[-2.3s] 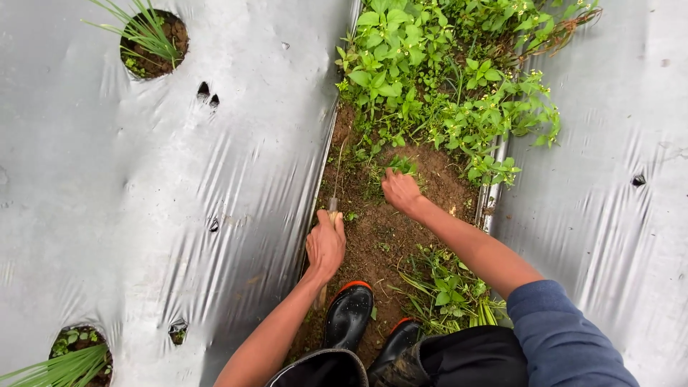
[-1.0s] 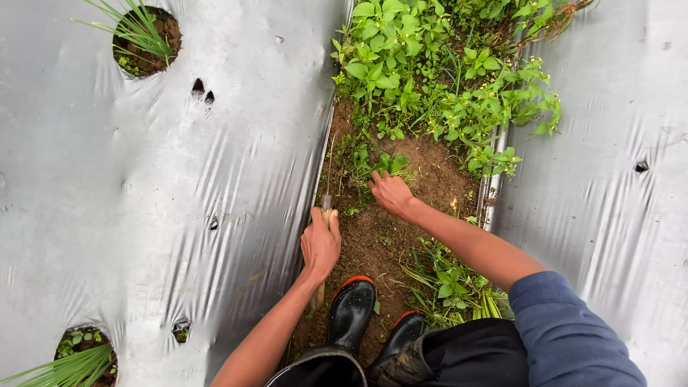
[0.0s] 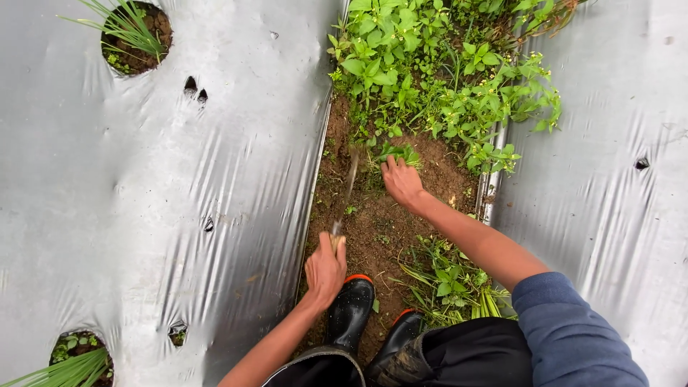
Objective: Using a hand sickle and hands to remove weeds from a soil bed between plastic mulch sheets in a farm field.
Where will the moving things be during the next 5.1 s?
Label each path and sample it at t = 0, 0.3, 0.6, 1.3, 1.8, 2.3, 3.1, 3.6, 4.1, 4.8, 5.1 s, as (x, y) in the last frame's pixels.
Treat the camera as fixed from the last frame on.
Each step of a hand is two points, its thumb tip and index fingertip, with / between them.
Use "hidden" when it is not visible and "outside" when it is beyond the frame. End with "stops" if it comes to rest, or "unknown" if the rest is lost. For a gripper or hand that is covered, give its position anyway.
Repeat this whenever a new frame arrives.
hand sickle with wooden handle: (338, 228) (331, 203) (341, 230) (325, 233) (333, 227) (362, 243) (386, 188) (356, 183) (397, 125) (400, 142) (398, 159)
small leafy weed clump: (400, 157) (396, 157) (397, 170) (409, 162) (421, 197) (487, 241) (484, 245) hidden hidden hidden hidden
pile of pulled weeds and grass: (451, 284) (451, 284) (451, 284) (451, 284) (451, 284) (451, 284) (460, 270) (472, 287) (480, 265) stops
left hand: (340, 243)/(336, 244) (339, 215)/(331, 215) (344, 245)/(340, 246) (331, 248)/(325, 243) (341, 239)/(335, 238) (366, 263)/(353, 258) (393, 203)/(382, 197) (359, 195)/(356, 201) (406, 133)/(396, 144) (400, 151)/(397, 161) (401, 169)/(394, 176)
right hand: (390, 173)/(390, 172) (385, 177)/(384, 175) (387, 195)/(390, 194) (384, 185)/(347, 153) (394, 210)/(380, 207) (447, 263)/(457, 235) (455, 284)/(450, 256) (457, 294)/(460, 276) (416, 220)/(422, 221) (397, 219)/(403, 220) (401, 217)/(405, 217)

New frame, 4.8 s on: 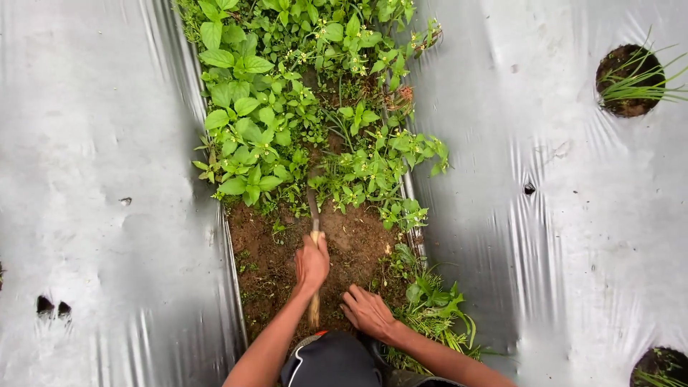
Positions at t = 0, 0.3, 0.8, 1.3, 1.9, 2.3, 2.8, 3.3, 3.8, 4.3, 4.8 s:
hand sickle with wooden handle: (316, 228) (320, 246) (307, 244) (306, 212) (315, 255) (320, 264) (319, 262) (298, 231) (314, 234) (293, 209) (298, 212)
left hand: (319, 238)/(321, 245) (326, 257)/(323, 263) (313, 255)/(311, 260) (312, 221)/(311, 227) (321, 266)/(318, 274) (324, 273)/(315, 277) (326, 274)/(316, 281) (301, 242)/(296, 247) (315, 246)/(313, 251) (298, 217)/(299, 225) (303, 222)/(302, 227)

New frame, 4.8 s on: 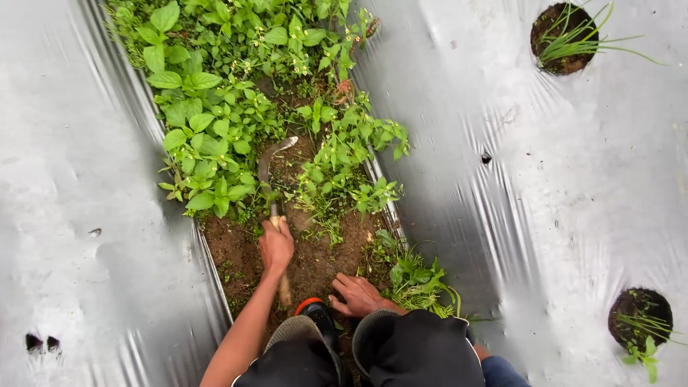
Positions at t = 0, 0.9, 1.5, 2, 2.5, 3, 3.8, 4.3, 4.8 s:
hand sickle with wooden handle: (274, 213) (286, 197) (291, 197) (305, 195) (301, 194) (285, 183) (291, 188) (318, 202) (290, 191)
bushy weed with tiny white flowers: (349, 154) (349, 154) (354, 171) (358, 171) (358, 171) (358, 171) (366, 177) (366, 184) (360, 189)
left hand: (280, 222)/(281, 227) (295, 206)/(294, 211) (294, 206)/(292, 213) (309, 210)/(312, 211) (303, 204)/(301, 209) (291, 192)/(291, 197) (301, 196)/(301, 205) (323, 214)/(318, 213) (297, 205)/(297, 207)
right hand: (329, 296)/(336, 290) (333, 294)/(339, 288) (330, 294)/(337, 288) (330, 292)/(336, 285) (330, 294)/(336, 287) (328, 285)/(333, 281) (372, 168)/(371, 165) (366, 185)/(369, 182) (367, 198)/(371, 197)

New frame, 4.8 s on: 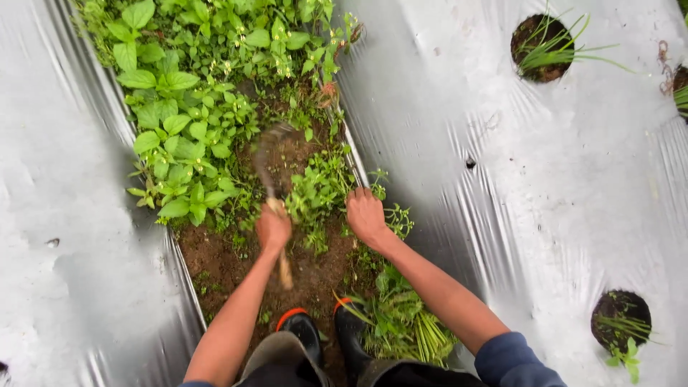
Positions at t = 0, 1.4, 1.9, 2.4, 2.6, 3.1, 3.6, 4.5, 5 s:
hand sickle with wooden handle: (271, 197) (262, 193) (286, 199) (282, 246) (269, 241) (289, 228) (251, 199) (294, 264) (260, 231)
bushy weed with tiny white flowers: (344, 193) (347, 224) (348, 229) (358, 256) (386, 282) (426, 297) (432, 284) stops
left hand: (278, 211)/(278, 212) (272, 207)/(269, 212) (287, 214)/(283, 215) (283, 267)/(276, 267) (276, 256)/(272, 259) (297, 243)/(287, 246) (259, 210)/(256, 216) (300, 279)/(290, 283) (269, 243)/(265, 248)
right hand: (351, 202)/(355, 202) (352, 243)/(365, 246) (357, 250)/(369, 252) (372, 283)/(381, 287) (397, 302)/(400, 310) (415, 288)/(416, 272) (362, 287)/(368, 277) (351, 289)/(359, 278) (356, 281)/(363, 282)

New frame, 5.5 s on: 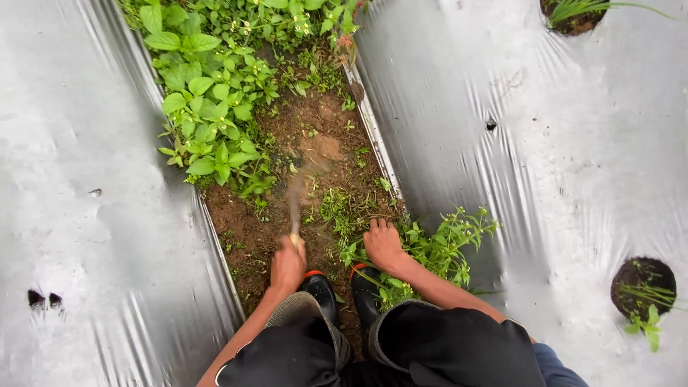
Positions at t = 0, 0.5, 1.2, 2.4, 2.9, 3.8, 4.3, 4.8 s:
hand sickle with wooden handle: (296, 229) (291, 195) (307, 213) (305, 209) (305, 215) (296, 215) (270, 208) (251, 242)
left hand: (305, 244)/(295, 249) (298, 207)/(290, 211) (314, 227)/(306, 231) (311, 222)/(307, 227) (310, 229)/(304, 233) (303, 228)/(297, 234) (281, 219)/(275, 225) (262, 254)/(262, 260)
right hand: (373, 239)/(376, 239) (337, 224)/(322, 212) (364, 235)/(367, 233) (370, 238)/(377, 238) (372, 239)/(378, 239) (371, 235)/(378, 237) (363, 212)/(362, 189) (333, 218)/(336, 212)

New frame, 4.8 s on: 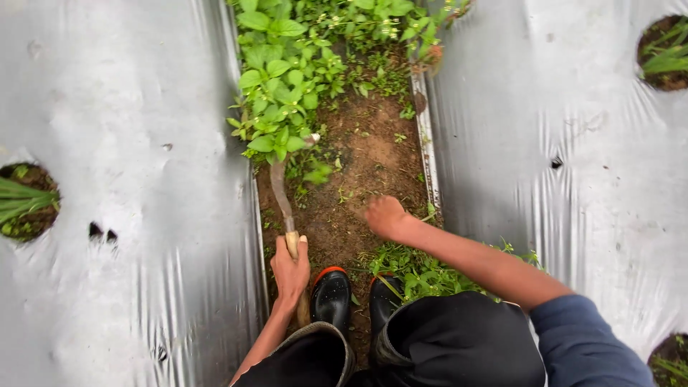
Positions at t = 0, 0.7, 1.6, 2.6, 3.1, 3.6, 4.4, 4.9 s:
hand sickle with wooden handle: (290, 227) (246, 243) (266, 213) (281, 245) (280, 236) (276, 261) (268, 252) (254, 245)
left hand: (299, 240)/(296, 246) (259, 257)/(259, 251) (275, 220)/(277, 228) (288, 255)/(290, 257) (289, 243)/(287, 250) (283, 272)/(273, 276) (276, 262)/(272, 263) (267, 253)/(263, 254)
right hand: (369, 222)/(373, 216) (276, 137)/(256, 120) (289, 146)/(286, 147) (323, 165)/(325, 162) (336, 172)/(339, 169) (331, 183)/(336, 176) (341, 182)/(346, 173) (311, 187)/(304, 167)

